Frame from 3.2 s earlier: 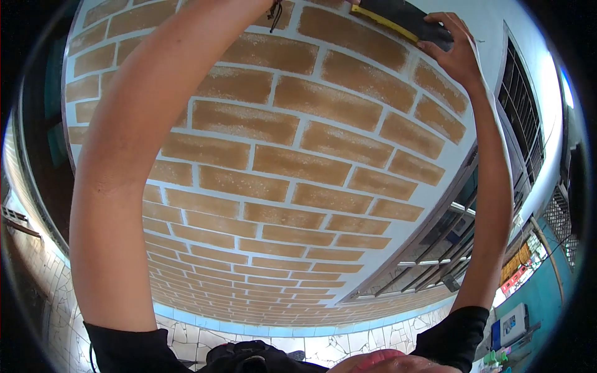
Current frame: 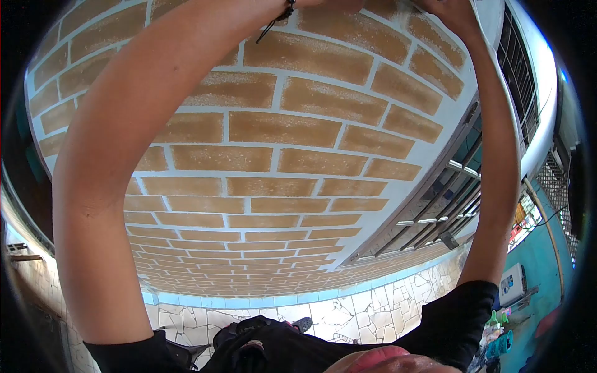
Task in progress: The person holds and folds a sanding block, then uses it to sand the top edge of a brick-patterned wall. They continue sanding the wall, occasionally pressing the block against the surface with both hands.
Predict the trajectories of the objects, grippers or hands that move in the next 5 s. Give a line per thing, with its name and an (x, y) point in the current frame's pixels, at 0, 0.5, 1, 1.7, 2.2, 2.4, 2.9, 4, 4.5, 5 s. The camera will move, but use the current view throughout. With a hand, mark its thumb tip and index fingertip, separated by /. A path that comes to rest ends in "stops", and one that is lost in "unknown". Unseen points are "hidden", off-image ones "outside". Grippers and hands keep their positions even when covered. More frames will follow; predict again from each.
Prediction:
black and yellow sponge block: hidden (425, 6) outside outside outside outside hidden outside outside outside

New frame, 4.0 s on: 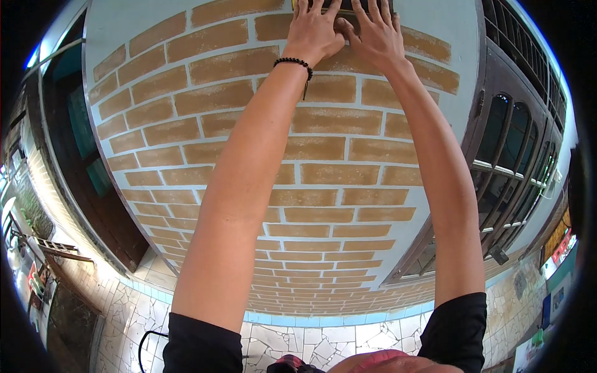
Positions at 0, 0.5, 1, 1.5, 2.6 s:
right hand: (343, 22)/outside (342, 24)/outside (343, 25)/outside (341, 36)/outside (342, 32)/outside

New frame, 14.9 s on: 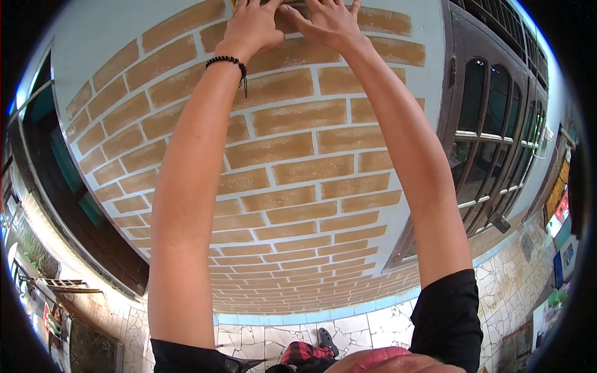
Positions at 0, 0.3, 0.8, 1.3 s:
black and yellow sponge block: (291, 2) (291, 1) (286, 2) outside
right hand: (285, 10)/outside (280, 14)/outside (297, 31)/outside (296, 28)/outside

